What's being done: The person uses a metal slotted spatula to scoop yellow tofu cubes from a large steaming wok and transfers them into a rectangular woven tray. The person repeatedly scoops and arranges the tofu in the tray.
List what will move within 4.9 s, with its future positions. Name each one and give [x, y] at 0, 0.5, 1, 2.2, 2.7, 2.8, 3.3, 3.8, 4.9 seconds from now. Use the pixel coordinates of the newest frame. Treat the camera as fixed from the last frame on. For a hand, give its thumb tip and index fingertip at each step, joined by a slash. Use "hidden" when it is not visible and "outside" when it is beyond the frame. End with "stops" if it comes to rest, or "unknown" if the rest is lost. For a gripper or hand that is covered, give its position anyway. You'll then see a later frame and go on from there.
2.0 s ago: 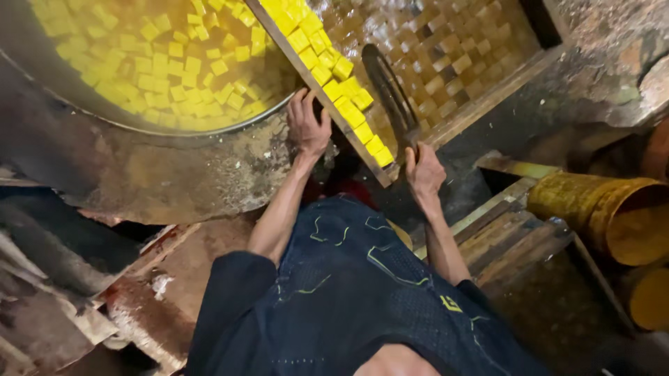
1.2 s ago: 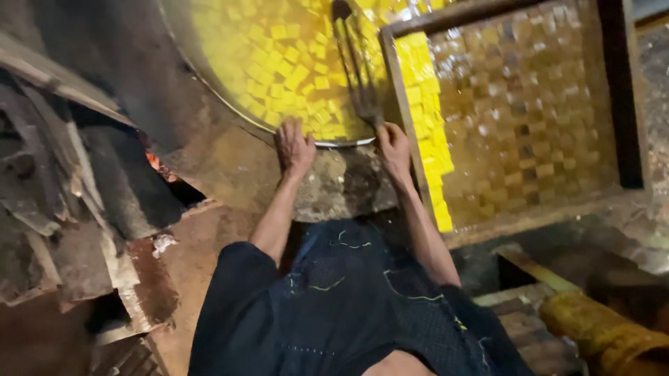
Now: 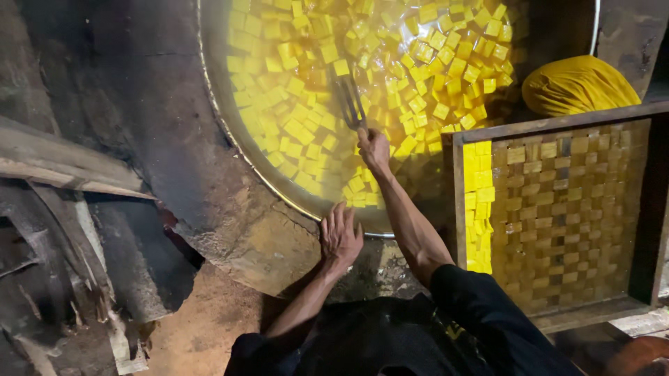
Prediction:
metal slotted spatula: [351, 102] [347, 106] [340, 114] [352, 104] [347, 79] [356, 75] [460, 209] [475, 306] [518, 281]
scoop of yellow tofu cubes: hidden hidden hidden hidden [339, 31] [350, 27] [467, 173] [477, 267] hidden
left hand: [360, 226]/[352, 207] [358, 224]/[351, 210] [353, 224]/[350, 213] [348, 218]/[346, 214] [346, 214]/[340, 211] [346, 212]/[340, 208] [378, 211]/[377, 197] [432, 246]/[438, 235] [459, 289]/[466, 276]
right hand: [355, 123]/[359, 132] [354, 127]/[359, 136] [346, 136]/[346, 148] [358, 119]/[362, 129] [351, 104]/[351, 106] [360, 114]/[359, 113] [465, 251]/[464, 244] [478, 350]/[483, 347] [496, 324]/[494, 319]

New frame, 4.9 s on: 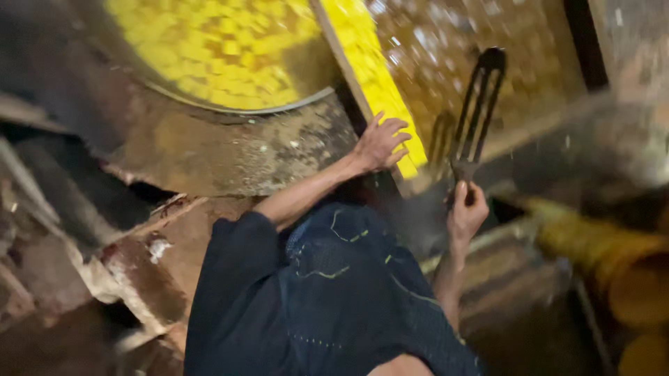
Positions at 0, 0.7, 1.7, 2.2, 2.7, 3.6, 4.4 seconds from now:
metal slotted spatula: [474, 125] [241, 27] outside [250, 28] outside outside [250, 40]
scoop of yellow tofu cubes: hidden hidden hidden hidden outside outside [232, 24]
left hand: [409, 152]/[412, 135] [260, 91]/[241, 76] [273, 111]/[260, 98] [271, 106]/[259, 97] [270, 106]/[258, 95] [269, 110]/[260, 101] [266, 103]/[255, 94]
right hand: [463, 179]/[464, 178] [257, 43]/[267, 61] outside [256, 38]/[274, 44] [226, 17]/[241, 21] outside [254, 43]/[272, 58]

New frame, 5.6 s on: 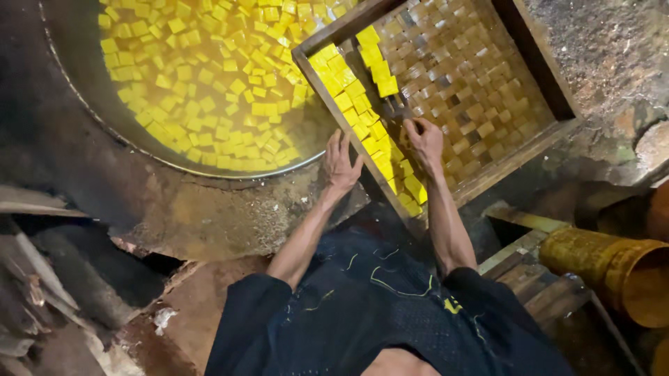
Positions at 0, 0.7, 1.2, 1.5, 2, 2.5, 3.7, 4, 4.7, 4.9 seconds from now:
metal slotted spatula: [391, 96] [408, 79] [280, 94] [277, 120] [252, 104] [265, 100] [255, 99] [254, 100] [246, 108] [261, 109]
scoop of yellow tofu cubes: [376, 62] [361, 75] [354, 65] stops
scoop of yellow tofu cubes: hidden hidden hidden hidden hidden hidden hidden hidden [229, 91] [246, 97]
left hand: [365, 153]/[347, 125] [384, 110]/[380, 83] [267, 143]/[242, 128] [267, 157]/[245, 145] [275, 167]/[256, 154] [279, 170]/[263, 158] [275, 170]/[264, 160] stops
right hand: [405, 120]/[408, 122] [410, 121]/[417, 113] [309, 125]/[310, 135] [293, 131]/[307, 135] [258, 112]/[272, 116] [272, 108]/[282, 108] [272, 106]/[278, 102] [267, 102]/[271, 107] [268, 123]/[275, 124] [274, 120]/[284, 123]

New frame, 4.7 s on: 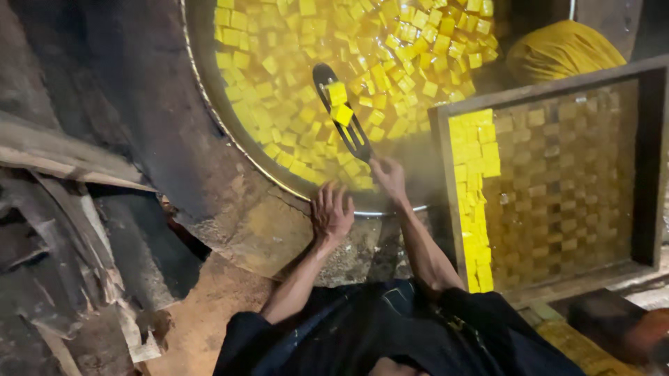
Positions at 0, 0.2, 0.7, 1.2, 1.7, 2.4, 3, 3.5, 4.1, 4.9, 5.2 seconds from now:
metal slotted spatula: [348, 127] [361, 133] [346, 96] [354, 150] [333, 86] [500, 212] [493, 228] [536, 228] [461, 184] [349, 107] [351, 112]
scoop of yellow tofu cubes: [339, 103] [351, 114] [337, 63] [335, 125] [318, 52] [507, 172] [483, 198] [481, 198] hidden hidden hidden
left hand: [350, 200]/[343, 186] [350, 199]/[342, 185] [349, 200]/[342, 186] [349, 199]/[341, 185] [346, 194]/[337, 184] [439, 238]/[442, 218] [441, 236]/[447, 216] [493, 240]/[503, 217] [377, 190]/[356, 172] [356, 198]/[334, 179] [357, 200]/[337, 181]
right hand: [367, 155]/[368, 154] [372, 152]/[376, 154] [352, 114]/[351, 121] [359, 155]/[363, 163] [352, 116]/[348, 119] [503, 246]/[501, 243] [484, 263]/[495, 256] [508, 268]/[522, 262] [458, 239]/[456, 229] [355, 126]/[358, 134] [362, 136]/[366, 142]

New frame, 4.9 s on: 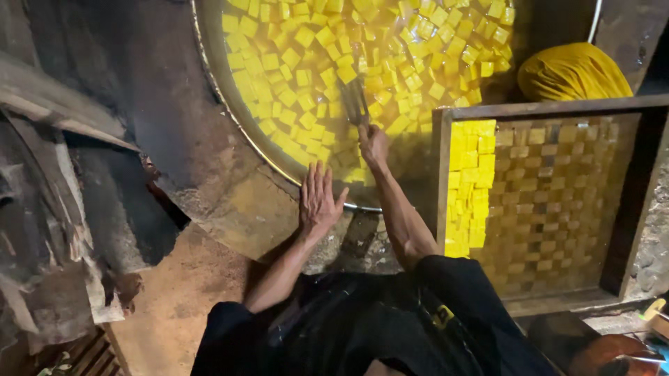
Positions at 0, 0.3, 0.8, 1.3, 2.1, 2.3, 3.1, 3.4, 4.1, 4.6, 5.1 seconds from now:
metal slotted spatula: [353, 96] [355, 102] [357, 94] [320, 78] [331, 64] [334, 64] [363, 62] [374, 72] [485, 294] [481, 296] [509, 307]
scoop of yellow tofu cubes: [345, 68] [341, 64] [330, 61] [294, 35] [315, 23] [323, 19] [360, 18] [384, 25] [502, 269] [474, 282] [466, 266]
left hand: [346, 189]/[327, 167] [347, 192]/[330, 170] [349, 193]/[330, 170] [348, 193]/[331, 173] [350, 199]/[338, 180] [350, 199]/[339, 181] [347, 195]/[336, 178] [342, 184]/[331, 166] [434, 271]/[445, 256] [437, 268]/[445, 258] [477, 303]/[489, 297]
right hand: [356, 117]/[359, 125] [362, 127]/[365, 134] [365, 117]/[372, 113] [334, 102]/[338, 113] [337, 88]/[343, 102] [346, 103]/[348, 107] [363, 87]/[362, 92] [384, 118]/[375, 120] [479, 331]/[483, 327] [474, 336]/[484, 335] [480, 344]/[483, 342]

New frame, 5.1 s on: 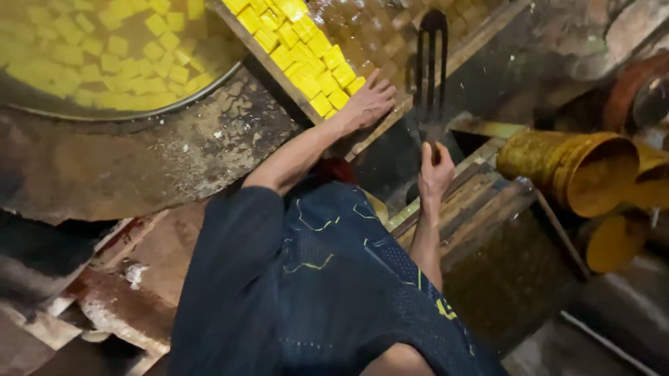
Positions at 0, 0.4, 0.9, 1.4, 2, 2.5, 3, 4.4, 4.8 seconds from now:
metal slotted spatula: [431, 89] outside [171, 41] [140, 20] [117, 14] outside outside outside outside
left hand: [397, 109]/[403, 95] [304, 57]/[296, 32] [178, 73]/[140, 59] [194, 85]/[168, 75] [203, 92]/[183, 83] [207, 113]/[185, 90] [197, 109]/[181, 88] [180, 82]/[143, 65] [177, 88]/[136, 66]
right hand: [427, 145]/[434, 142] [382, 85]/[381, 79] [202, 51]/[225, 52] [143, 25]/[162, 29] [135, 31]/[152, 40] [98, 11]/[120, 32] [100, 1]/[123, 18] [92, 6]/[118, 20] outside

